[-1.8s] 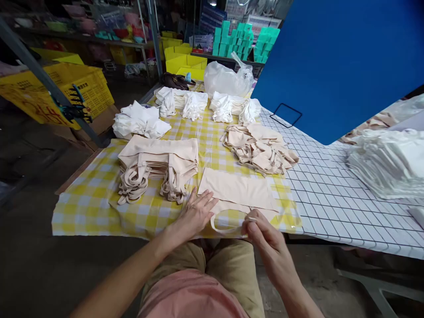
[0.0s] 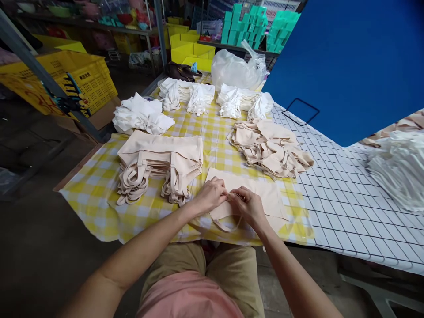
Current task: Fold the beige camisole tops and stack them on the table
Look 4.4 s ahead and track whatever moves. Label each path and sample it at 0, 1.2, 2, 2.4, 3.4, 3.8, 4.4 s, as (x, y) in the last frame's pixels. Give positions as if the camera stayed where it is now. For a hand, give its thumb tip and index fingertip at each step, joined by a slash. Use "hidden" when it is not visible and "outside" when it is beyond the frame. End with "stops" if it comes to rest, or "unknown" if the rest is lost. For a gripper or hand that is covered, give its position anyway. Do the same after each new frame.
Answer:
beige camisole top: (246, 198) (246, 199) (242, 199) (244, 199) (246, 215) (264, 215) (305, 160)
left hand: (228, 196)/(225, 200) (230, 196)/(228, 201) (215, 175)/(208, 172) (212, 172)/(211, 175) (198, 218)/(213, 219) (213, 198)/(225, 197) (242, 122)/(235, 130)
right hand: (231, 193)/(228, 197) (238, 198)/(236, 206) (270, 187)/(277, 192) (273, 193)/(288, 196) (296, 246)/(281, 235) (330, 226)/(321, 222) outside/(397, 157)

